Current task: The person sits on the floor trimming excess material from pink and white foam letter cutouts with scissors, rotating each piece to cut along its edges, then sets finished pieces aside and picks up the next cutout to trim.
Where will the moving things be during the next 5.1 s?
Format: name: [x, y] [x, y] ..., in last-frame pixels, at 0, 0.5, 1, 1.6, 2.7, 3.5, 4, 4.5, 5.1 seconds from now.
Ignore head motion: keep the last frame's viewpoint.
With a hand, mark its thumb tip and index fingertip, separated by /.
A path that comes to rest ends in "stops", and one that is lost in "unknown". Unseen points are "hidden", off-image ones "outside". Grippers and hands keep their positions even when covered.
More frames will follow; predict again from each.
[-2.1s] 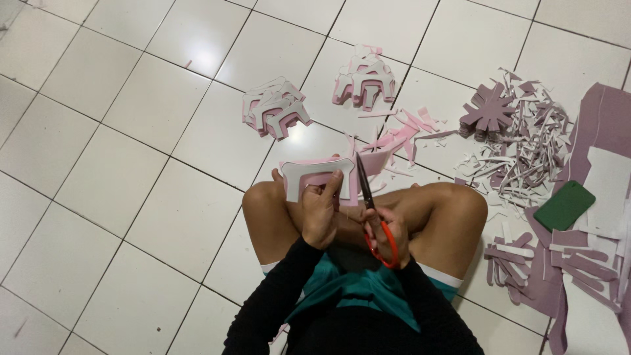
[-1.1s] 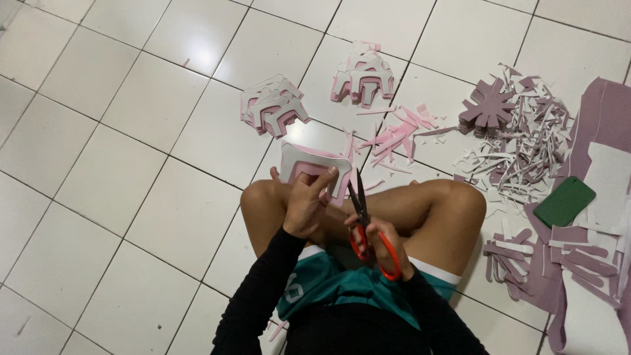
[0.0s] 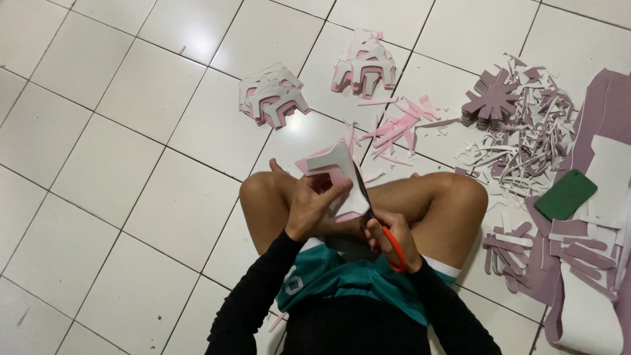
red-handled scissors: [373, 217] [371, 219] [379, 216] [390, 211] [429, 157] [485, 118] [450, 108] [470, 98] [470, 98]
pink and white U-shaped foam cutout: [343, 176] [339, 190] [338, 205] [260, 82] [291, 78] [291, 78] [291, 78] [291, 78] [349, 68]
bunch of pink foam scraps: [400, 124] [400, 124] [400, 124] [400, 124] [414, 88] [525, 97] [505, 88] stops
left hand: [345, 183]/[343, 180] [333, 172]/[337, 157] [342, 191]/[346, 173] [222, 100]/[215, 92] [389, 99]/[382, 75] [522, 98]/[534, 83] [383, 96]/[382, 90] [391, 107]/[391, 108] [325, 65]/[318, 64]
right hand: [372, 220]/[366, 232] [371, 222]/[363, 235] [379, 222]/[366, 222] [388, 206]/[375, 216] [429, 146]/[418, 152] [529, 95]/[492, 97] [442, 98]/[459, 87] [322, 39]/[315, 15] [354, 48]/[351, 31]

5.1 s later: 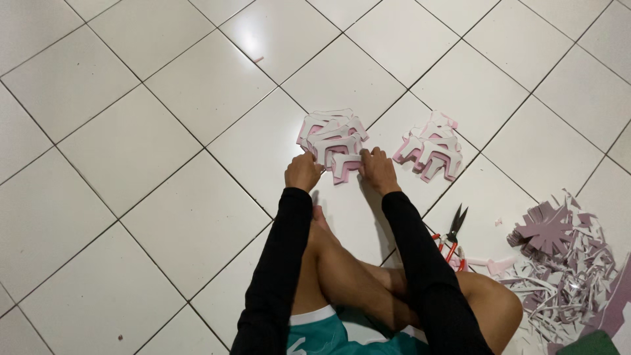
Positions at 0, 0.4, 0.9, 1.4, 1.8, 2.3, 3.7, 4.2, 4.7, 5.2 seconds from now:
pink and white U-shaped foam cutout: [347, 161] [340, 200] hidden hidden hidden hidden hidden hidden hidden hidden
left hand: [320, 162]/[315, 156] [319, 160]/[313, 154] [314, 152]/[308, 144] [308, 159]/[304, 151] [314, 162]/[310, 153] [313, 156]/[309, 149] [320, 159]/[316, 155] [316, 169]/[313, 162] [321, 171]/[318, 165] [331, 185]/[329, 182]
right hand: [354, 161]/[356, 144] [344, 195]/[350, 178] [351, 180]/[349, 176] [339, 151]/[341, 136] [347, 192]/[355, 177] [337, 140]/[340, 126] [340, 171]/[347, 152] [372, 215]/[369, 206] [373, 214]/[375, 218] [370, 202]/[387, 187]

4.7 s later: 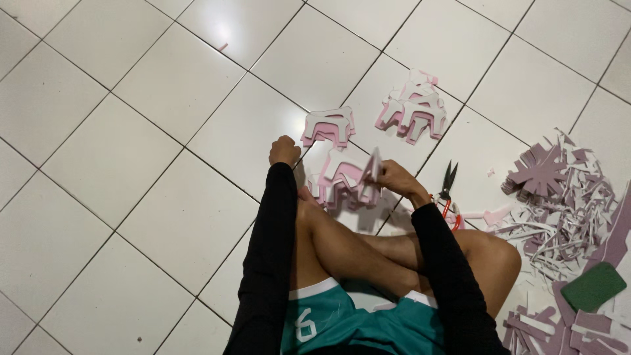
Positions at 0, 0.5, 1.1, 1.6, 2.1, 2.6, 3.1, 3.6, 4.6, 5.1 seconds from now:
stack of pink and white foam cutouts: [341, 182] [341, 182] [341, 182] [341, 182] [341, 182] [334, 176] [339, 179] [343, 162] [331, 157] [301, 135]
left hand: [299, 143]/[295, 137] [311, 154]/[309, 152] [312, 146]/[310, 146] [310, 148]/[307, 146] [328, 149]/[317, 144] [340, 182]/[328, 156] [341, 180]/[331, 156] [353, 173]/[336, 145] [336, 170]/[316, 138] [325, 131]/[304, 103]
right hand: [353, 175]/[358, 180] [347, 163]/[364, 146] [334, 89]/[341, 91] [330, 122]/[336, 112] [354, 180]/[358, 163] [330, 187]/[336, 148] [335, 127]/[338, 104] [387, 171]/[388, 180] [337, 169]/[357, 142] [384, 147]/[399, 129]

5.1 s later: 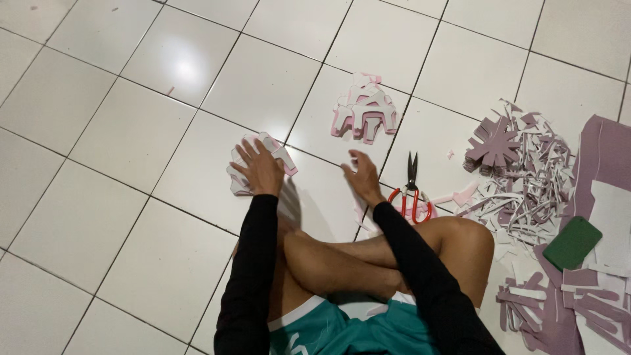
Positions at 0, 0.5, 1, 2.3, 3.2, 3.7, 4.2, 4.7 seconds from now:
stack of pink and white foam cutouts: [260, 163] [242, 150] [246, 158] stops
left hand: [280, 156]/[254, 135] [284, 156]/[258, 147] [295, 164]/[276, 157] [310, 163]/[293, 156] [314, 164]/[297, 157] [318, 160]/[302, 152] [312, 169]/[305, 162] [314, 165]/[312, 156]
right hand: [335, 159]/[346, 139] [368, 111]/[368, 95] [407, 113]/[416, 108] [351, 143]/[356, 136] [362, 153]/[358, 128] [363, 102]/[357, 90] [352, 149]/[354, 134] [371, 111]/[371, 95]

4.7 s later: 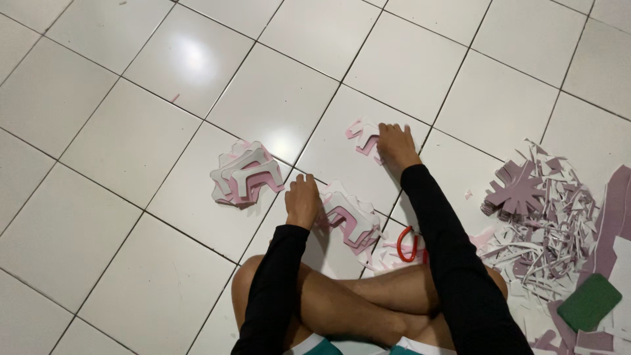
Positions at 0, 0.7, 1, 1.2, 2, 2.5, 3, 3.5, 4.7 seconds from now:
red-handled scissors: [410, 237] [410, 237] [410, 237] [410, 237] [475, 243] [503, 249] stops
stack of pink and white foam cutouts: [350, 216] [339, 238] [371, 217] [386, 215] [430, 218] [426, 205] stops
left hand: [311, 191]/[310, 181] [298, 222]/[296, 219] [302, 222]/[299, 221] [321, 214]/[317, 203] [438, 204]/[431, 189] [424, 338]/[424, 317] outside [425, 340]/[427, 321] outside
right hand: [377, 140]/[378, 123] [341, 250]/[351, 228] [373, 228]/[386, 198] [395, 223]/[403, 182] [434, 233]/[471, 218] [438, 342]/[441, 325] outside outside/[467, 332] outside

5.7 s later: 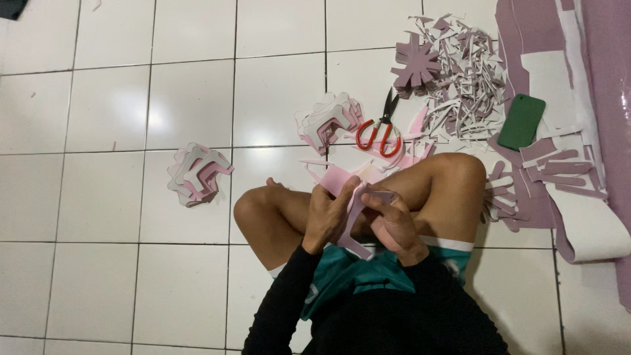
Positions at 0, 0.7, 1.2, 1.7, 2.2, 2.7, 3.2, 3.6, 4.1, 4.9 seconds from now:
pink and mauve foam cutout: [352, 207] [378, 162] [330, 95] [262, 75] [268, 61] stops
pink and mauve foam cutout: hidden hidden hidden hidden [322, 103] [356, 163] [383, 164] [374, 154] [369, 143] [372, 138]
left hand: [355, 182]/[357, 191] [363, 149]/[364, 146] [322, 114]/[312, 103] [248, 86]/[242, 83] [337, 107]/[333, 103] [352, 163]/[345, 146] [367, 145]/[369, 150] [345, 135]/[357, 140] [370, 138]/[361, 118] [362, 122]/[352, 110]
right hand: [369, 197]/[360, 186] [374, 179]/[379, 161] [330, 99]/[329, 100] [261, 76]/[271, 78] [398, 136]/[397, 131] [350, 150]/[352, 136] [381, 137]/[379, 137] [386, 127]/[362, 134] [374, 144]/[369, 133] [365, 139]/[360, 132]

